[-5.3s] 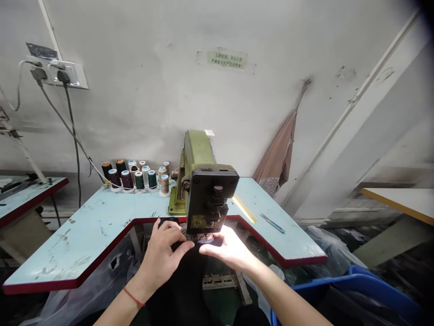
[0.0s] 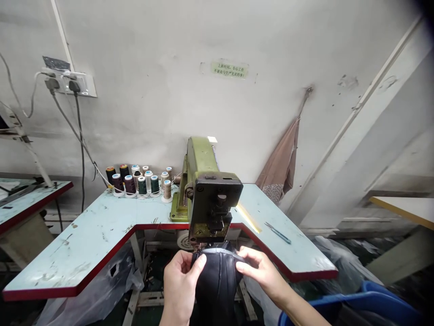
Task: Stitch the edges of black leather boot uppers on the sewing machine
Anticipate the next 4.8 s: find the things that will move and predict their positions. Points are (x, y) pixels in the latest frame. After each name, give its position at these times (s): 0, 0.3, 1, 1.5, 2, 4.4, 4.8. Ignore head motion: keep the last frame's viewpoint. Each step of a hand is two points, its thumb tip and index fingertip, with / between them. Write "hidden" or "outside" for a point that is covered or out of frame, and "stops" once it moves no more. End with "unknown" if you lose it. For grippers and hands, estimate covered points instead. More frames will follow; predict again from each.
black leather boot upper: (217, 288) (213, 288) (198, 287) (196, 287) (195, 285) (220, 297) (194, 295)
left hand: (205, 252)/(198, 267) (202, 252)/(195, 267) (185, 250)/(178, 259) (184, 245)/(176, 251) (182, 245)/(175, 249) (190, 254)/(186, 256) (167, 249)/(163, 251)
right hand: (235, 262)/(245, 269) (231, 258)/(240, 263) (219, 257)/(222, 258) (215, 259)/(218, 264) (211, 256)/(214, 257) (224, 251)/(228, 249) (217, 253)/(221, 255)

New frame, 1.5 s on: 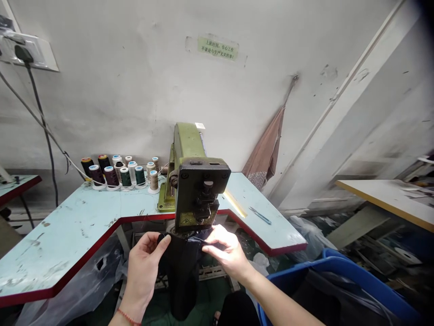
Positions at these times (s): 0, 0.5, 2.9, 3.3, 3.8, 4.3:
black leather boot upper: (184, 273) (182, 272) (208, 279) (182, 281) (169, 289) (169, 282)
left hand: (170, 235)/(163, 241) (168, 235)/(162, 240) (178, 243)/(173, 245) (153, 241)/(149, 243) (183, 246)/(173, 244) (174, 237)/(164, 250)
right hand: (203, 245)/(205, 249) (199, 242)/(201, 244) (211, 237)/(216, 234) (205, 239)/(208, 241) (186, 241)/(185, 237) (196, 242)/(197, 242)

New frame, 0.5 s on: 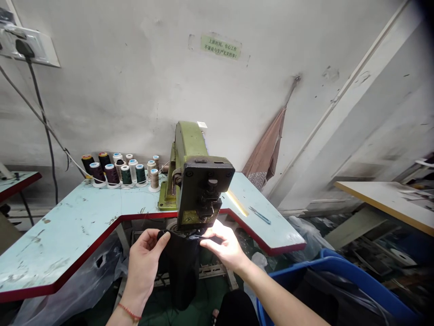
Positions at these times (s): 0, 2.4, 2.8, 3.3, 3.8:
black leather boot upper: (184, 270) (209, 277) (183, 279) (171, 286) (171, 280)
left hand: (170, 233)/(163, 238) (179, 241)/(175, 243) (154, 239)/(150, 241) (185, 244)/(175, 242) (176, 235)/(166, 248)
right hand: (200, 241)/(203, 242) (212, 236)/(217, 233) (206, 238)/(210, 239) (188, 239)/(187, 235) (198, 240)/(198, 240)

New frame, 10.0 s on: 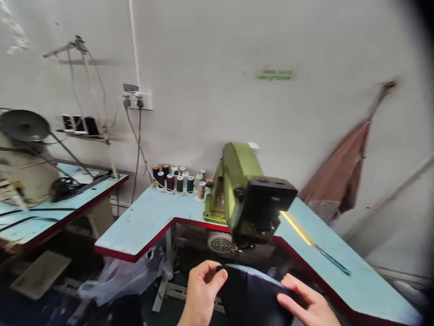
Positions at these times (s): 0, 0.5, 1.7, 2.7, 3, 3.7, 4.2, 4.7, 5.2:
black leather boot upper: (252, 299) (267, 287) (248, 286) (253, 293) (250, 290) (270, 302) (278, 308) (254, 291) (225, 282)
left hand: (228, 268)/(224, 274) (245, 252)/(239, 265) (240, 252)/(227, 245) (236, 250)/(218, 254) (232, 249)/(214, 252) (242, 253)/(236, 256) (240, 252)/(234, 257) (228, 248)/(220, 250) (201, 234)/(198, 241)
right hand: (279, 295)/(285, 296) (291, 272)/(303, 283) (262, 258)/(272, 263) (260, 257)/(266, 258) (257, 257)/(262, 258) (255, 251)/(259, 253) (255, 248)/(258, 246) (268, 257)/(272, 258) (247, 253)/(251, 249)

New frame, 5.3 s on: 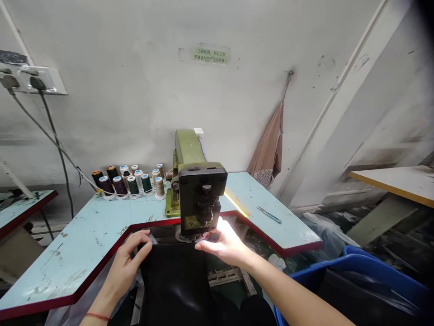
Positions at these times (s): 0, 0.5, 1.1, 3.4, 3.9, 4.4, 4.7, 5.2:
black leather boot upper: hidden hidden hidden outside (290, 290) (209, 302) (219, 277) (213, 270)
left hand: (157, 244)/(155, 250) (185, 242)/(176, 250) (171, 245)/(163, 256) unknown
right hand: (196, 245)/(199, 238) (202, 246)/(203, 242) (203, 245)/(207, 245) outside outside/(305, 307) (223, 309)/(225, 294) (233, 253)/(240, 263) (226, 242)/(232, 248)

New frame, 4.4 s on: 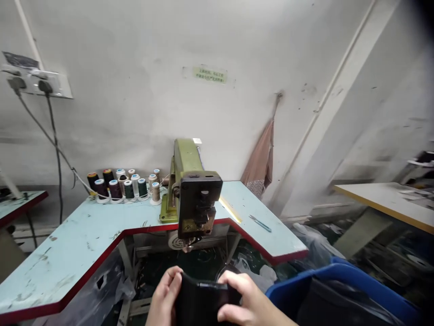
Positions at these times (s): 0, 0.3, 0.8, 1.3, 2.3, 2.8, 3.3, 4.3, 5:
black leather boot upper: (202, 303) (212, 279) (207, 272) (191, 276) (197, 282) (207, 287) (218, 282) (229, 275) (203, 282)
left hand: (183, 270)/(185, 270) (196, 256)/(194, 266) (191, 248)/(185, 265) (175, 248)/(169, 261) (186, 248)/(171, 254) (183, 249)/(177, 254) (185, 250)/(178, 258) (187, 249)/(182, 260) (172, 245)/(165, 253)
right hand: (215, 310)/(217, 296) (226, 256)/(232, 267) (219, 246)/(224, 252) (207, 248)/(209, 252) (200, 247)/(203, 249) (192, 248)/(196, 248) (207, 245)/(212, 238) (217, 229)/(222, 224) (223, 241)/(223, 242)

